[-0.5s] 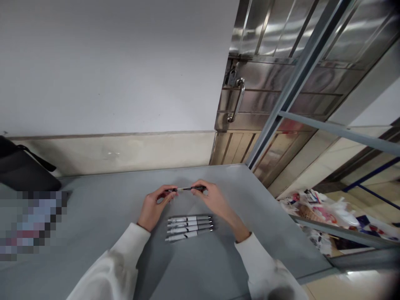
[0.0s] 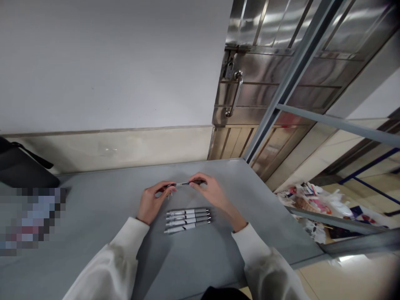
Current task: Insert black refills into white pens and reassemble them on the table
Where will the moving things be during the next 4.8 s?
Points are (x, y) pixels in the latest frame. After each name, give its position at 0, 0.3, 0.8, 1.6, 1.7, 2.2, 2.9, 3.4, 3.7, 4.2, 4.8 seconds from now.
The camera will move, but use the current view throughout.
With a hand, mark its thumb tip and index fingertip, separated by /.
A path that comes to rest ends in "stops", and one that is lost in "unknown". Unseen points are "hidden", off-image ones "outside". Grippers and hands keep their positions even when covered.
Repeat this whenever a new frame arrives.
gray pen grip and tip section: (196, 182) (196, 182) (198, 182) (201, 179) (199, 177) (201, 173) (210, 170) (210, 172) (202, 179) (208, 178) (210, 171)
black pen refill: hidden hidden hidden hidden hidden (187, 177) (189, 175) (189, 176) (189, 177) (197, 173) (204, 164)
right hand: (189, 183)/(189, 183) (191, 182)/(190, 183) (192, 181)/(191, 181) (196, 182)/(196, 179) (196, 180)/(195, 177) (199, 173)/(196, 172) (208, 168)/(205, 169) (210, 169)/(206, 172) (202, 172)/(199, 181) (207, 168)/(206, 178) (211, 165)/(209, 167)

